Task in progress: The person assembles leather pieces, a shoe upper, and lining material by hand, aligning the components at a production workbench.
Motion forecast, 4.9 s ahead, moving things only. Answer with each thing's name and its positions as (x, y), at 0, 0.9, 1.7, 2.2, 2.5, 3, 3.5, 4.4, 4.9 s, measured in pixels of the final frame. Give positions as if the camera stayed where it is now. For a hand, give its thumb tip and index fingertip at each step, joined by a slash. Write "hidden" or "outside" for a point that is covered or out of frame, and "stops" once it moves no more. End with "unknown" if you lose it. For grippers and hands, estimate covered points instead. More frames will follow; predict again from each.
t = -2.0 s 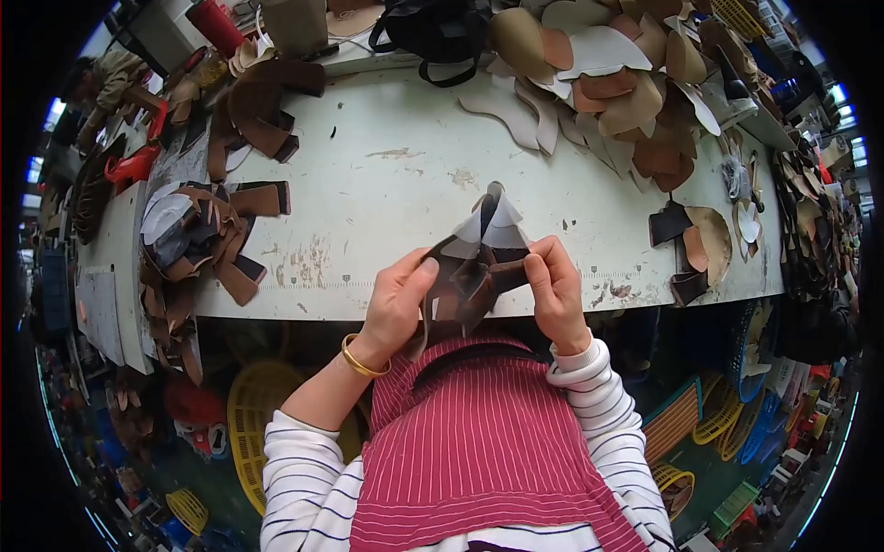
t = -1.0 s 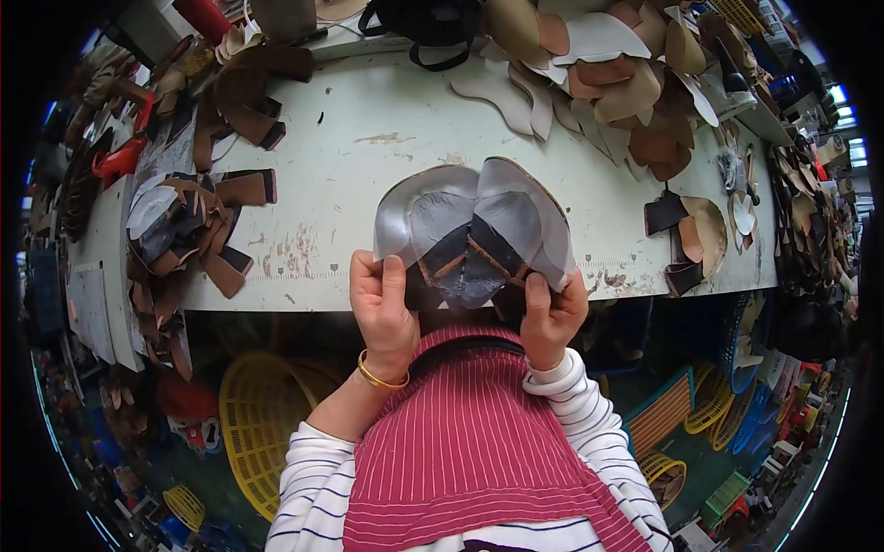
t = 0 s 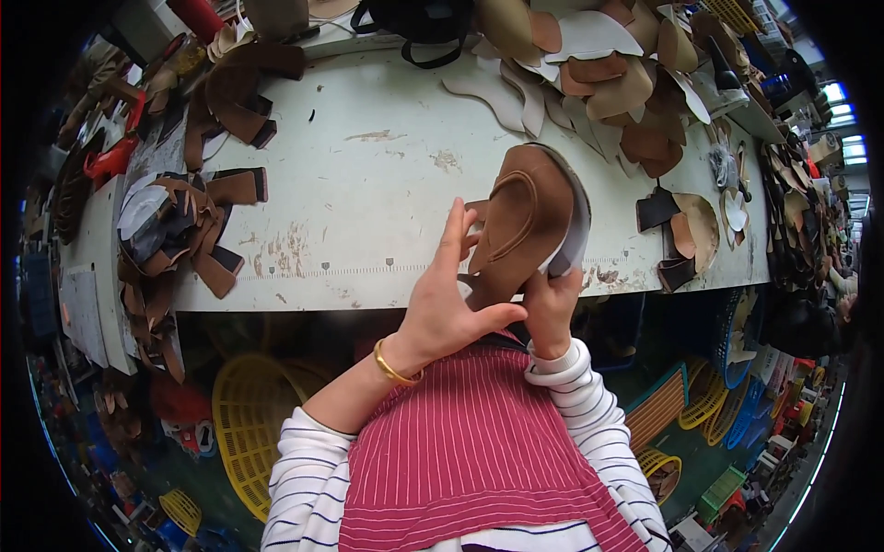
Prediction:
brown shoe upper with black and grey inside: (519, 221) (280, 234) (367, 230) (367, 222) stops
brown shoe upper with black and grey inside: (573, 228) (651, 240) (487, 218) (494, 232) stops
tan lining with orange tongue: (517, 28) (517, 28) (517, 28) (517, 28) (510, 21) (492, 75) (477, 219) (505, 187) (492, 208)
left hand: (527, 321)/(462, 202) (256, 234)/(279, 236) (385, 247)/(375, 202) (390, 256)/(377, 200) (392, 262)/(376, 206) (458, 255)/(405, 157) (449, 234)/(463, 220) (479, 202)/(468, 216) (472, 223)/(459, 229)
right hand: (530, 254)/(539, 215) (653, 257)/(651, 245) (517, 203)/(528, 185) (515, 90)/(520, 73) (503, 56)/(515, 13) (511, 111)/(500, 98) (514, 226)/(498, 212) (528, 206)/(528, 204) (514, 224)/(520, 221)

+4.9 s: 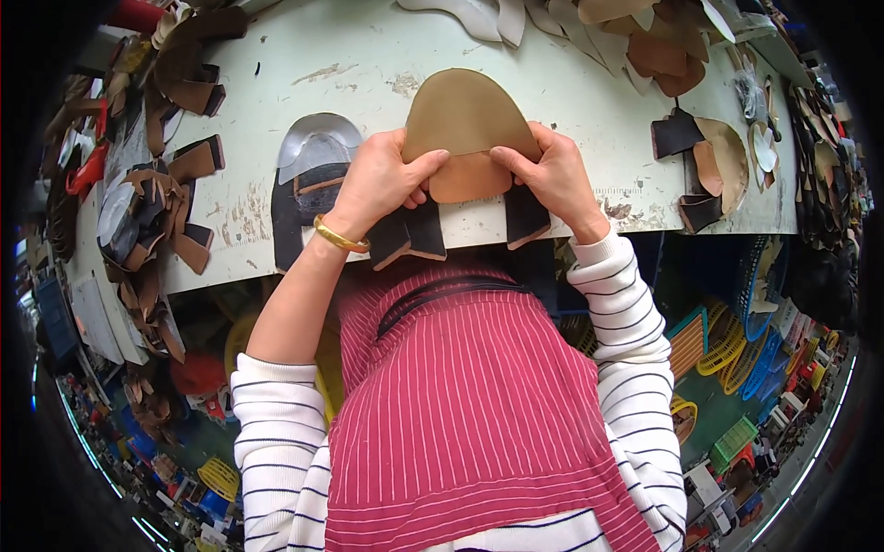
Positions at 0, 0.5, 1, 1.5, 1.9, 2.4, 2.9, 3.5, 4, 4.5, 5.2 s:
brown shoe upper with black and grey inside: (467, 179) (467, 179) (467, 179) (467, 179) (467, 179) (467, 179) (467, 179) (469, 161) (466, 178) (461, 216) (468, 234)
tan lining with orange tongue: (467, 134) (463, 138) (466, 138) (464, 140) (463, 132) (464, 140) (465, 139) (467, 150) (465, 166) (461, 205) (470, 220)
left hand: (446, 154)/(434, 162) (445, 159)/(434, 165) (441, 152)/(428, 167) (438, 161)/(417, 176) (448, 183)/(464, 147) (446, 182)/(458, 134) (436, 132)/(449, 88) (442, 121)/(436, 110) (450, 132)/(452, 126) (459, 138)/(446, 162) (468, 152)/(448, 178)
right hand: (499, 151)/(508, 148) (499, 154)/(524, 158) (510, 152)/(531, 165) (508, 152)/(527, 152) (509, 179)/(491, 137) (489, 172)/(473, 128) (483, 106)/(474, 76) (475, 121)/(490, 106) (490, 135)/(500, 129) (476, 154)/(493, 145) (501, 159)/(506, 175)

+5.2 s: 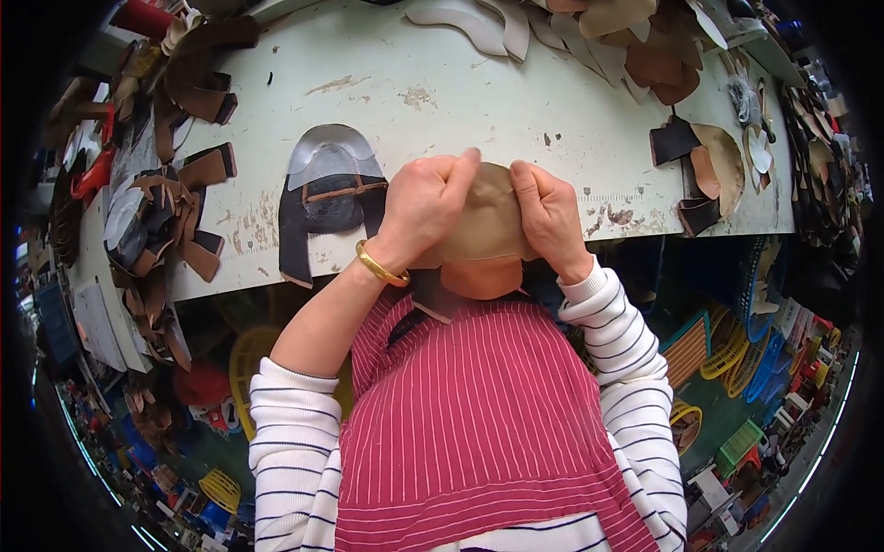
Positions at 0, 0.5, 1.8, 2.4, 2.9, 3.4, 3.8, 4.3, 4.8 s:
brown shoe upper with black and grey inside: (481, 241) (485, 189) (469, 236) (477, 239) (462, 282) (476, 276) (493, 252) (495, 254) (499, 266)
left hand: (479, 163)/(460, 189) (467, 184)/(472, 175) (464, 231)/(463, 221) (472, 223)/(472, 217) (456, 234)/(478, 243) (466, 222)/(478, 227) (457, 195)/(475, 186) (505, 265)/(489, 229) (494, 230)/(500, 224)
right hand: (511, 170)/(515, 185) (498, 244)/(484, 192) (495, 232)/(500, 229) (491, 215)/(484, 225) (504, 282)/(509, 264) (531, 183)/(515, 215) (553, 321)/(538, 203) (507, 205)/(513, 236) (509, 241)/(499, 242)

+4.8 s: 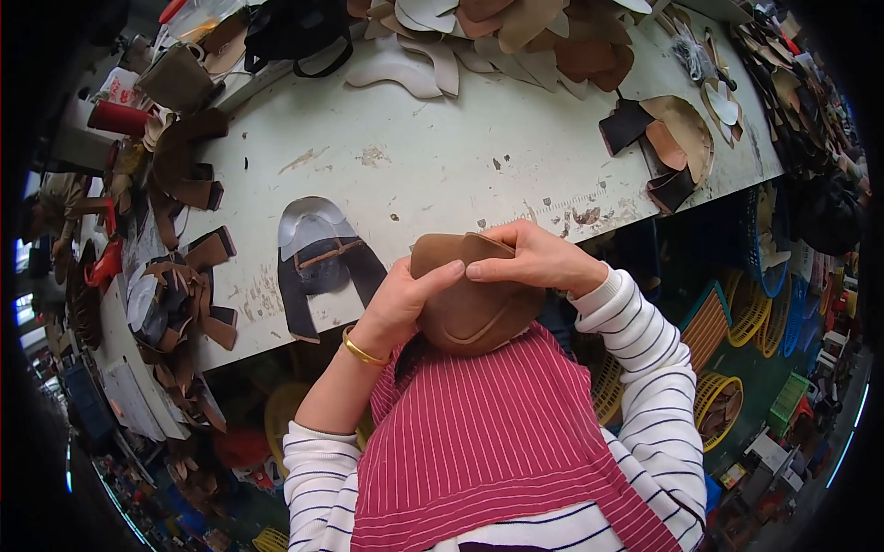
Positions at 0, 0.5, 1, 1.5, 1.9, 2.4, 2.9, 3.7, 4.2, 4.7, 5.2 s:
brown shoe upper with black and grey inside: (322, 253) (322, 253) (322, 253) (322, 253) (332, 248) (394, 197) (317, 231) stops
brown shoe upper with black and grey inside: (474, 293) (478, 321) (467, 275) (645, 151) (660, 145) stops
tan lining with orange tongue: hidden hidden hidden (652, 141) (681, 135) stops
tan lining with orange tongue: hidden hidden hidden hidden hidden (504, 2) (378, 165) (391, 196) (392, 202) (399, 202) (389, 201)
white-backed lining with orange tongue: hidden hidden hidden hidden hidden (504, 2) (379, 162) (393, 195) (394, 201) (404, 197) (397, 195)
left hand: (457, 262)/(468, 254) (455, 268)/(480, 270) (423, 236)/(449, 227) (365, 252)/(379, 249) (327, 288)/(310, 251) (403, 250)/(382, 211) (411, 203)/(392, 166) (412, 237)/(412, 216) (418, 240)/(408, 221) (417, 236)/(404, 217) (412, 246)/(411, 224)
right hand: (471, 270)/(468, 271) (485, 313)/(484, 305) (532, 333)/(523, 223) (672, 164)/(665, 163) (643, 103)/(653, 74) outside/(513, 6) (435, 227)/(423, 221) (443, 229)/(436, 211) (427, 234)/(427, 233) (433, 223)/(435, 224) (407, 255)/(415, 211)

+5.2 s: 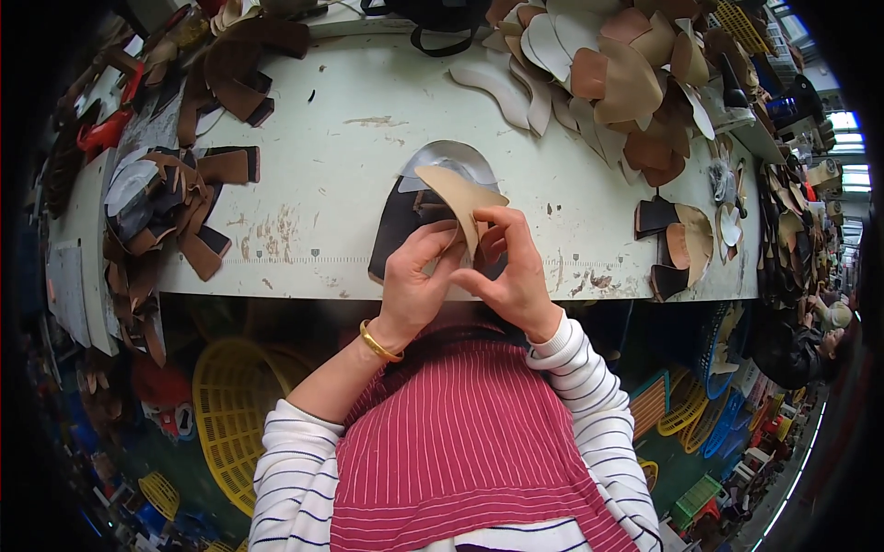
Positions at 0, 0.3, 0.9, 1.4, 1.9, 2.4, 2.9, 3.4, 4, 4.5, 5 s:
tan lining with orange tongue: (459, 200) (442, 205) (467, 227) (497, 230) (494, 264) (455, 158) (452, 184) stops
white-backed lining with orange tongue: (472, 199) (504, 191) (559, 183) stops
left hand: (458, 250)/(465, 230) (432, 237)/(447, 222) (416, 244)/(439, 219) (461, 269)/(465, 255) (464, 314)/(465, 272) (424, 192)/(417, 193) (426, 218)/(417, 215) (421, 220)/(412, 221) (421, 223)/(409, 222) (423, 222)/(405, 221) (412, 235)/(429, 209)
right hand: (458, 257)/(482, 220) (535, 211)/(520, 216) (545, 246)/(514, 257) (505, 247)/(507, 235) (509, 297)/(511, 284) (474, 194)/(484, 179) (472, 215)/(481, 203) (465, 216)/(475, 203) (484, 214)/(499, 227) (486, 214)/(500, 228) (451, 233)/(441, 199)

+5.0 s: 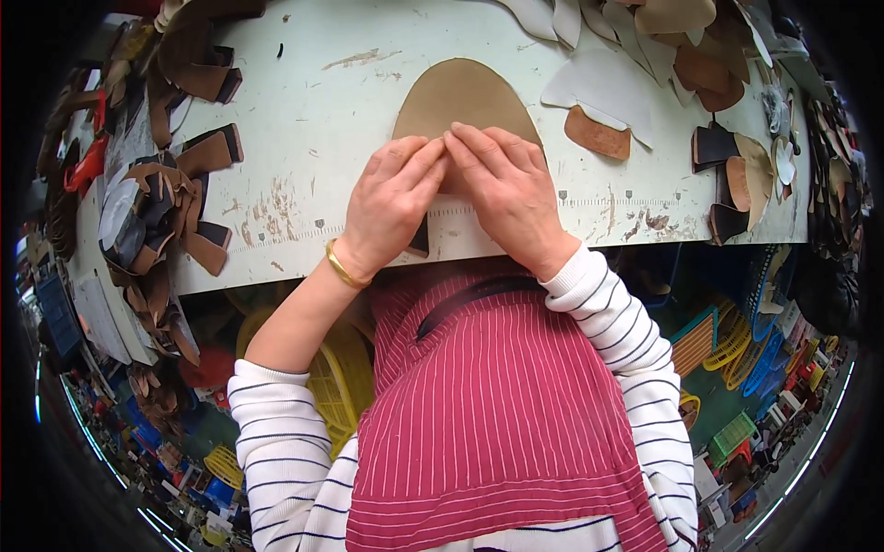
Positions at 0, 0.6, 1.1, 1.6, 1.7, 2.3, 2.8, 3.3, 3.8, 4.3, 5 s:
brown shoe upper with black and grey inside: (467, 155) (467, 155) (467, 155) (467, 155) (467, 155) (467, 155) (467, 155) (469, 160) (471, 163) (476, 177) (482, 223)
tan lining with orange tongue: (467, 121) (466, 122) (467, 117) (466, 131) (468, 135) (466, 139) (467, 145) (466, 144) (467, 143) (476, 162) (487, 221)
left hand: (429, 184)/(445, 151) (445, 176)/(456, 119) (452, 175)/(461, 115) (446, 123)/(450, 72) (448, 129)/(454, 76) (437, 124)/(442, 81) (439, 121)/(450, 100) (445, 113)/(438, 96) (448, 97)/(421, 94) (477, 128)/(460, 128) (464, 139)/(456, 176)
right hand: (476, 176)/(458, 137) (467, 170)/(469, 111) (480, 156)/(473, 109) (494, 105)/(483, 82) (490, 110)/(480, 87) (492, 126)/(483, 111) (495, 122)/(490, 112) (480, 112)/(498, 110) (476, 100)/(502, 102) (483, 108)/(501, 107) (513, 159)/(515, 165)

